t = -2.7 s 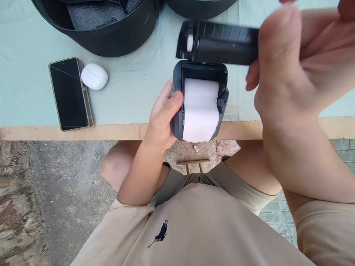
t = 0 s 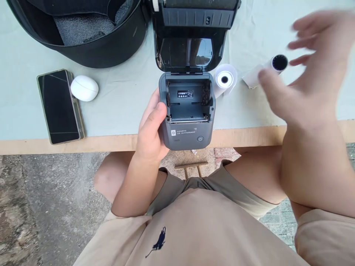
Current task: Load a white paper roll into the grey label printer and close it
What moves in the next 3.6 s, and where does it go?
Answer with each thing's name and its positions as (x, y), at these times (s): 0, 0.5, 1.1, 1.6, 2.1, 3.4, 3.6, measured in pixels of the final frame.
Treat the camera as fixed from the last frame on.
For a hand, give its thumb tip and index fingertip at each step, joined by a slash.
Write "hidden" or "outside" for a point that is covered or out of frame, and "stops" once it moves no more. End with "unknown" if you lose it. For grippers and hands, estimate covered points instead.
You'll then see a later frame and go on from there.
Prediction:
thin white paper roll with wide black core: (272, 69) (283, 58) (199, 97) (191, 106) (186, 108) (188, 144) (190, 141)
left hand: (161, 97)/(179, 79) (164, 96)/(180, 76) (167, 101)/(178, 83) (166, 101)/(177, 83) (186, 123)/(176, 89) (180, 118)/(177, 90) (155, 97)/(179, 85)
right hand: (260, 82)/(284, 29) (280, 66)/(287, 31) (211, 102)/(202, 90) (197, 112)/(196, 113) (205, 119)/(204, 104) (202, 125)/(195, 102) (212, 117)/(197, 98)

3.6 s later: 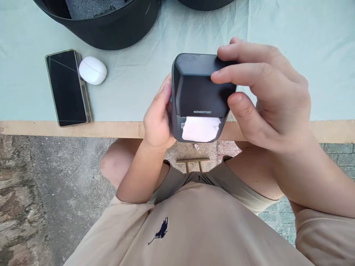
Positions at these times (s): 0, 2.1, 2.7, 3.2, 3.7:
thick white paper roll with small core: (243, 67) (243, 67) (243, 67) (244, 69) (225, 75)
thin white paper roll with wide black core: (201, 129) (328, 45) (305, 49) stops
left hand: (168, 78)/(194, 67) (182, 86)/(198, 66) (178, 84)/(196, 63) (176, 86)/(192, 66) (187, 84)/(198, 67)
right hand: (229, 102)/(214, 80) (283, 64)/(302, 34) (247, 93)/(285, 18) (225, 89)/(243, 57) (229, 89)/(236, 57)

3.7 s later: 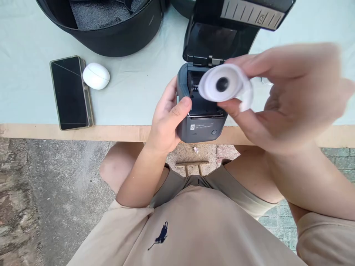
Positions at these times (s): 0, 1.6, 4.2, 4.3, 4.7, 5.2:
thick white paper roll with small core: (225, 84) (202, 100) (205, 134) (205, 133) (203, 127) (207, 98)
left hand: (189, 92)/(199, 76) (198, 112)/(190, 78) (173, 85)/(199, 75) (172, 85)/(197, 81) (169, 81)/(199, 75) (184, 86)/(200, 64)
right hand: (228, 97)/(234, 68) (211, 115)/(213, 89) unknown

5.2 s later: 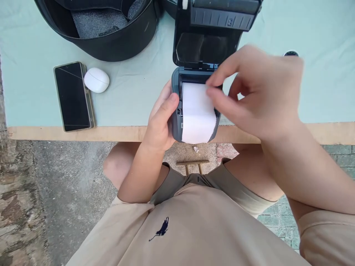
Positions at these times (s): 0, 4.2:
thick white paper roll with small core: (197, 100) (243, 92)
thin white paper roll with wide black core: (291, 55) (218, 82)
left hand: (176, 89)/(191, 69) (176, 89)/(190, 76)
right hand: (214, 91)/(217, 88) (217, 97)/(217, 61)

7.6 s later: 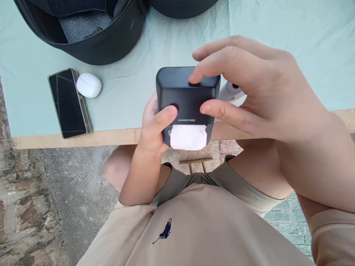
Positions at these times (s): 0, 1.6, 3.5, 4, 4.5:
thin white paper roll with wide black core: (188, 137) (190, 97) (287, 41) stops
left hand: (175, 99)/(185, 84) (161, 89)/(182, 73) (165, 85)/(184, 73) (165, 87)/(185, 72) (166, 88)/(184, 72)
right hand: (202, 110)/(194, 86) (214, 76)/(225, 75) (224, 102)/(226, 69) unknown

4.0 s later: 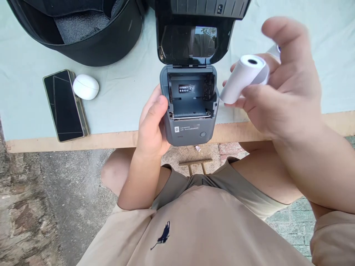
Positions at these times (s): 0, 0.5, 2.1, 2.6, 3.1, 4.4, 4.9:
thick white paper roll with small core: hidden hidden (189, 105) (193, 113) (188, 141) (185, 103) (190, 107)
left hand: (163, 91)/(183, 75) (164, 92)/(183, 75) (189, 118)/(179, 78) (190, 136)/(170, 71) (161, 110)/(169, 80) (162, 94)/(179, 79) (171, 99)/(181, 75)

